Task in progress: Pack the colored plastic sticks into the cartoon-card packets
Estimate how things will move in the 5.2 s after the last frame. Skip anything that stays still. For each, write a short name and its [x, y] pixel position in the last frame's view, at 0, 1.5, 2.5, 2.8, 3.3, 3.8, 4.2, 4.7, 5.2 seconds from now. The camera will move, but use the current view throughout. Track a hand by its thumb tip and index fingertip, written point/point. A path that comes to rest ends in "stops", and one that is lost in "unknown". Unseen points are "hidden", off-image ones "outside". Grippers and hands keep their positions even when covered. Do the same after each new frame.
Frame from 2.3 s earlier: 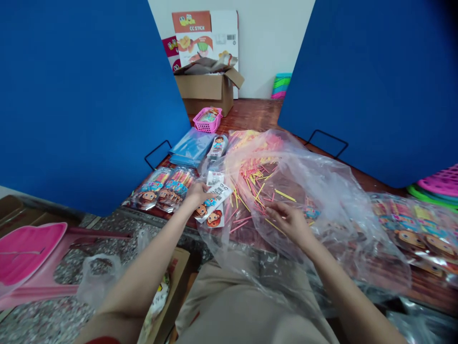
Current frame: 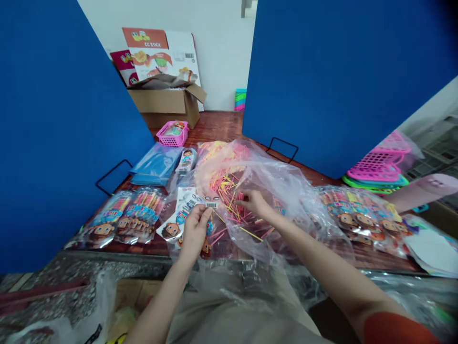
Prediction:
cartoon-card packet: [207, 229] [233, 237] [237, 233] [235, 229] [230, 229] [165, 221] [111, 221] stops
bunch of pink plastic sticks: [239, 198] [245, 203] [239, 219] [238, 214] [233, 214] [171, 211] [118, 208] stops
left hand: [211, 209]/[207, 213] [237, 220]/[235, 221] [245, 227]/[240, 223] [243, 225]/[237, 222] [239, 228]/[233, 226] [173, 224]/[169, 221] [122, 216]/[110, 215] [146, 207]/[147, 206] [191, 204]/[188, 204]
right hand: [234, 200]/[245, 202] [239, 203]/[244, 206] [241, 208]/[241, 199] [236, 221]/[238, 198] [233, 224]/[235, 201] [211, 220]/[212, 211] [201, 215]/[200, 212] [197, 208]/[201, 202] [198, 196]/[201, 201]

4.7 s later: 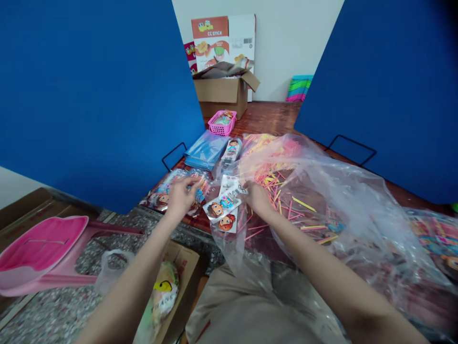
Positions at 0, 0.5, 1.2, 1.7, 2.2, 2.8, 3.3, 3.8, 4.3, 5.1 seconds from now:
cartoon-card packet: [223, 204] [234, 197] [223, 196] [239, 219] [250, 221] [266, 234] [274, 238] [277, 235] [286, 230] [295, 234]
bunch of pink plastic sticks: hidden hidden hidden hidden hidden [290, 193] [302, 195] [300, 196] [302, 199] [293, 221]
left hand: [199, 183]/[199, 182] [236, 189]/[233, 189] [222, 177]/[219, 183] [246, 197]/[242, 209] [253, 204]/[247, 210] [271, 208]/[267, 215] [281, 217]/[276, 220] [284, 215]/[280, 215] [290, 212]/[286, 212] [299, 215]/[295, 213]
right hand: [239, 195]/[244, 190] [245, 183]/[246, 189] [274, 180]/[271, 178] [269, 175]/[261, 170] unknown

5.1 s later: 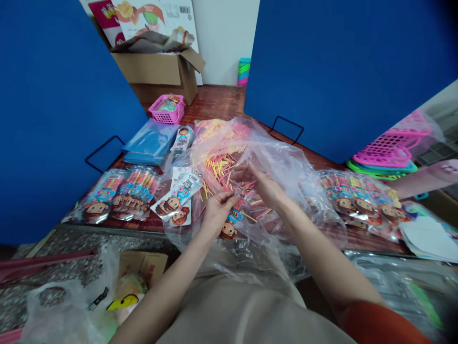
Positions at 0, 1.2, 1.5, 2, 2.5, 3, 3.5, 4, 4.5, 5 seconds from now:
cartoon-card packet: [233, 216] [221, 220] [211, 219] [213, 223] [215, 222] [221, 224] [225, 225] [229, 226] [231, 226] [231, 218]
bunch of pink plastic sticks: [237, 204] [223, 208] [211, 206] [215, 211] [219, 211] [226, 212] [230, 213] [233, 212] [236, 213] [235, 205]
few pink plastic sticks: hidden hidden hidden hidden [240, 181] [237, 184] [245, 184] [235, 205] hidden hidden
left hand: [240, 197]/[239, 196] [223, 196]/[222, 198] [212, 199]/[208, 195] [217, 202]/[213, 203] [222, 201]/[220, 203] [229, 203]/[227, 204] [232, 202]/[232, 203] [234, 203]/[232, 203] [237, 204]/[235, 201] [239, 211]/[234, 210]
right hand: [250, 164]/[234, 171] [249, 183]/[245, 182] [249, 195]/[235, 191] [243, 185]/[245, 190] [234, 181]/[240, 186] [239, 180]/[242, 180] [248, 180]/[253, 179] [241, 194]/[239, 187] [237, 199]/[243, 204] [234, 207]/[239, 180]

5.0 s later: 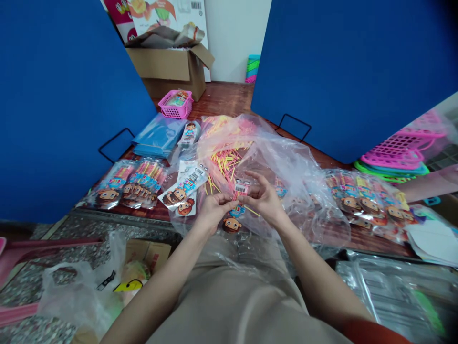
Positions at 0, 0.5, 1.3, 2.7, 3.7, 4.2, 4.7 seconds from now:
cartoon-card packet: [235, 207] [234, 208] [114, 182] stops
cartoon-card packet: [183, 188] [183, 188] [183, 188] [196, 198] [200, 209] [197, 213] [205, 211]
bunch of pink plastic sticks: [239, 196] [236, 195] [120, 171] [124, 170] stops
left hand: [243, 202]/[238, 202] [241, 202]/[235, 202] [122, 172]/[115, 173] [199, 182]/[194, 181] [202, 187]/[200, 191] [198, 189]/[195, 194] [205, 192]/[203, 195]
right hand: [238, 198]/[244, 173] [234, 197]/[241, 176] [227, 198]/[227, 193] [203, 174]/[206, 177] [233, 160]/[230, 159] [218, 168]/[224, 163] [220, 163]/[222, 164]

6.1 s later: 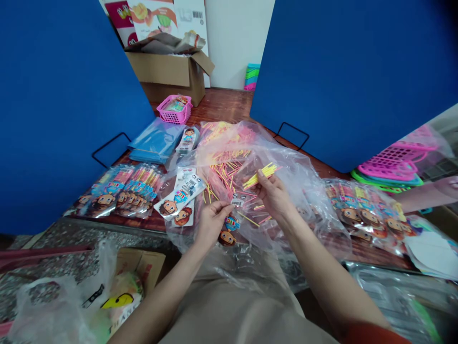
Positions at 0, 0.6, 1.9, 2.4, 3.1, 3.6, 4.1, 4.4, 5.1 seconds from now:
cartoon-card packet: [230, 225] [232, 220] [236, 218] [232, 220] [236, 216] [235, 212] [233, 213] [232, 216] [231, 224]
bunch of yellow plastic sticks: [260, 176] [249, 186] [239, 208] [235, 209] [239, 202] [239, 200] [236, 201] [235, 204] [239, 215]
left hand: [234, 207]/[233, 208] [237, 204]/[236, 203] [238, 201]/[237, 201] [236, 200]/[236, 199] [247, 213]/[239, 212] [243, 211]/[237, 210] [242, 213]/[236, 212] [240, 215]/[234, 215] [242, 224]/[234, 225]
right hand: [257, 172]/[250, 180] [243, 186]/[238, 190] [245, 198]/[241, 190] [240, 202]/[241, 200] [243, 204]/[243, 182] [237, 205]/[241, 183] [237, 206]/[240, 186] [244, 198]/[241, 191] [253, 202]/[248, 205]

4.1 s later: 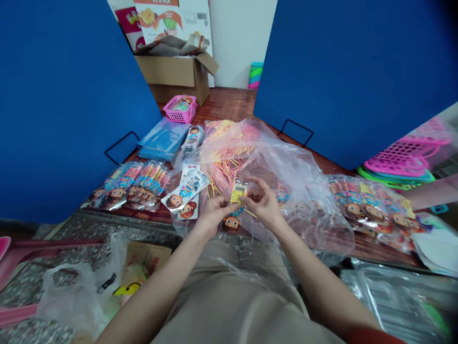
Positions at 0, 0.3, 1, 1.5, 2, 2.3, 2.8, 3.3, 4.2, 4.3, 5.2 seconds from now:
cartoon-card packet: [235, 205] [234, 208] [232, 216] [233, 217] [209, 206] [115, 183] stops
bunch of yellow plastic sticks: [238, 194] [237, 197] [240, 207] [241, 211] [213, 197] [119, 173] [126, 173] stops
left hand: [243, 205]/[237, 205] [242, 207]/[236, 207] [243, 216]/[235, 217] [243, 219]/[236, 219] [212, 208]/[209, 206] [130, 180]/[120, 181] [157, 175]/[157, 175] [191, 183]/[182, 181] [186, 176]/[184, 173] [185, 175]/[185, 173] unknown
right hand: [238, 198]/[242, 180] [245, 191]/[243, 185] [254, 194]/[249, 199] [257, 204]/[254, 208] [269, 177]/[271, 179] [258, 186]/[260, 189] [242, 181]/[245, 184] [240, 169]/[239, 172] [229, 192]/[228, 186] [229, 191]/[229, 187] [241, 181]/[241, 184]

